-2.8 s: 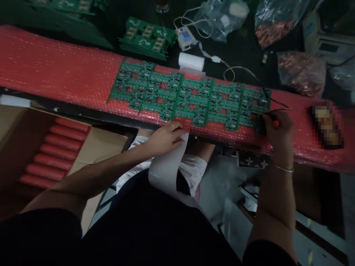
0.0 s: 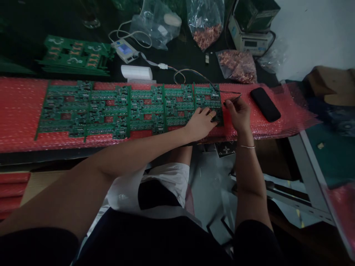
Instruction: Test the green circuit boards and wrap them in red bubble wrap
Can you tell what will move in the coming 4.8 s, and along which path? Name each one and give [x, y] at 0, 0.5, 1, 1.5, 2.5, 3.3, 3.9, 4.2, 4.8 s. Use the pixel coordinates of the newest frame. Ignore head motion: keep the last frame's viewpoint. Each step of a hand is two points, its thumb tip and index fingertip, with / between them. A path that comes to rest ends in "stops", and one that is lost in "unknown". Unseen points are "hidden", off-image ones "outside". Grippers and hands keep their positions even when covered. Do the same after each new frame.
test probe connector with thin wires: [229, 101] [211, 104] [210, 104] [208, 104] [208, 103] [211, 99] [198, 80] [188, 80] [188, 84]
long white label strip: [123, 192] [123, 192] [122, 191] [128, 194] [127, 184] [127, 184] [127, 184] [127, 184] [129, 192]
left hand: [212, 124]/[215, 124] [184, 126]/[190, 121] [141, 149]/[146, 150] [146, 160]/[146, 155] [177, 106]/[181, 109] [199, 96]/[201, 99] [185, 115]/[190, 106] [162, 140]/[167, 128] [136, 168]/[142, 158]
right hand: [227, 101]/[224, 104] [207, 105]/[207, 106] [206, 105]/[205, 106] [207, 108]/[205, 108] [204, 105]/[206, 105] [208, 102]/[209, 101] [197, 81]/[197, 81] [184, 82]/[185, 84] [185, 84]/[187, 87]

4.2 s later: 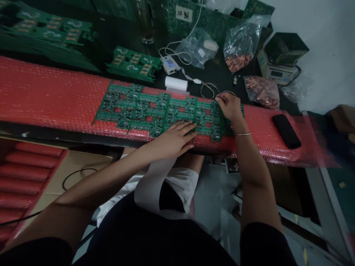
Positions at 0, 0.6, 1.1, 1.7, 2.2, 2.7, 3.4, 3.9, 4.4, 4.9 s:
test probe connector with thin wires: [219, 97] [218, 99] [218, 98] [217, 99] [217, 99] [217, 99] [226, 101] [219, 123] stops
long white label strip: [151, 182] [155, 185] [152, 181] [153, 179] [150, 179] [150, 179] [150, 179] [150, 179] [158, 184] [159, 185]
left hand: [191, 144]/[196, 134] [163, 165]/[170, 156] [154, 157]/[157, 152] [151, 152]/[153, 153] [198, 110]/[201, 113] [212, 107]/[211, 107] [211, 116]/[214, 114] [169, 131]/[171, 130] [156, 152]/[159, 151] [155, 151]/[156, 151]
right hand: [216, 98]/[216, 100] [215, 99]/[216, 102] [217, 102]/[217, 102] [217, 102]/[217, 102] [214, 99]/[215, 102] [215, 101]/[214, 101] [222, 103]/[221, 106] [215, 124]/[216, 127] stops

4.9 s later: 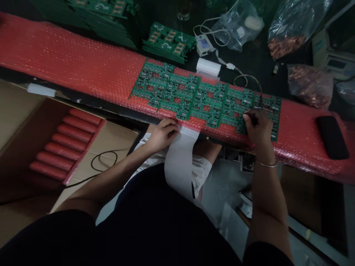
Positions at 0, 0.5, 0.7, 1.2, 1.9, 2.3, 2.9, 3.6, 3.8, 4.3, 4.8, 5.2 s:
test probe connector with thin wires: [248, 115] [249, 115] [249, 115] [253, 113] [248, 114] [249, 113] [248, 112] [242, 109] [240, 109] stops
long white label strip: [179, 163] [176, 160] [178, 159] [178, 161] [178, 161] [178, 161] [178, 161] [178, 161] [178, 161] [173, 162] [178, 162] [174, 157]
left hand: [178, 131]/[179, 132] [176, 136]/[182, 131] [176, 133]/[179, 132] [177, 126]/[177, 127] [233, 123]/[236, 127] [238, 124]/[237, 126] [236, 128]/[240, 126] [207, 115]/[209, 111] [188, 121]/[188, 119] [180, 137]/[181, 134] [178, 136]/[181, 137] [201, 99]/[202, 103]
right hand: [244, 115]/[244, 118] [244, 115]/[245, 118] [244, 116]/[246, 118] [249, 114]/[248, 116] [243, 114]/[243, 116] [245, 113]/[243, 116] [244, 113]/[242, 116] [240, 111]/[236, 110] [238, 110]/[233, 110] stops

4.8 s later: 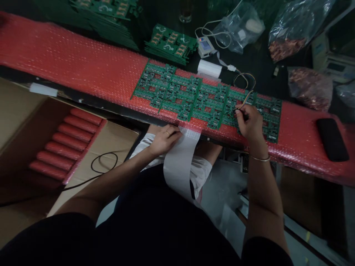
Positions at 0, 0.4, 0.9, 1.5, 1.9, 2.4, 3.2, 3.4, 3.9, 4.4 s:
test probe connector with thin wires: [240, 109] [239, 109] [239, 107] [239, 107] [233, 77] [224, 79] stops
long white label strip: [179, 163] [175, 158] [175, 158] [175, 158] [175, 158] [168, 162] [173, 161] [174, 161] [171, 159] [172, 159]
left hand: [179, 136]/[182, 137] [202, 101]/[203, 104] [228, 98]/[230, 104] [227, 102]/[230, 106] [218, 113]/[226, 109] [187, 133]/[190, 132] [184, 139]/[185, 135] [185, 136]/[185, 134] [182, 136]/[183, 138] [213, 93]/[215, 96]
right hand: [237, 111]/[234, 109] [236, 111]/[235, 109] [236, 110]/[234, 110] [238, 109]/[235, 108] [230, 77]/[232, 85] [220, 77]/[224, 85] [219, 80]/[222, 85] [220, 80]/[222, 83] [219, 80]/[222, 83] [223, 77]/[224, 83]

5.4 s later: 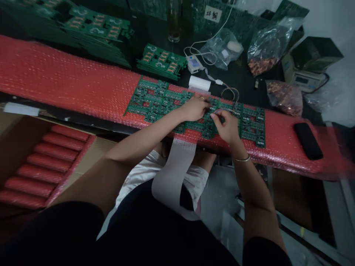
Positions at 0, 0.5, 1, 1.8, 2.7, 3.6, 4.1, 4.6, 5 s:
test probe connector with thin wires: [215, 114] [212, 119] [211, 120] [211, 119] [217, 116] [201, 113] stops
long white label strip: [172, 171] [172, 171] [175, 178] [171, 178] [170, 177] [169, 177] [174, 177] [170, 170] [170, 170]
left hand: [204, 109]/[212, 109] [183, 133]/[190, 131] [185, 149]/[186, 145] [189, 143]/[190, 144] [205, 135]/[206, 132] [182, 147]/[186, 147] [185, 149]/[187, 148] [183, 127]/[184, 129] [194, 103]/[197, 108]
right hand: [212, 112]/[213, 116] [208, 120]/[210, 123] [207, 120]/[210, 122] [207, 120]/[211, 122] [214, 117]/[214, 119] [199, 115]/[197, 116] [199, 114]/[197, 114] stops

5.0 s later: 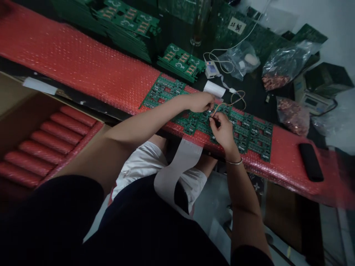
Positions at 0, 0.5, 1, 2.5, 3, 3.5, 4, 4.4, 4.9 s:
test probe connector with thin wires: [212, 116] [213, 116] [227, 109] [204, 93] [203, 94] [204, 93] [204, 93] [198, 108] [193, 117]
long white label strip: [175, 168] [175, 168] [175, 168] [168, 172] [175, 169] [179, 163] stops
left hand: [207, 108]/[209, 113] [207, 111]/[209, 114] [208, 117]/[210, 115] [193, 154]/[196, 154] [191, 151]/[193, 153] [195, 101]/[196, 105] [195, 104]/[200, 103] [192, 107]/[198, 102] [176, 122]/[180, 121]
right hand: [211, 119]/[210, 118] [211, 119]/[211, 118] [225, 109]/[224, 111] [197, 92]/[201, 94] [198, 93]/[200, 95] [203, 92]/[202, 94] [204, 92]/[203, 94] [194, 108]/[196, 110] [189, 117]/[190, 118]

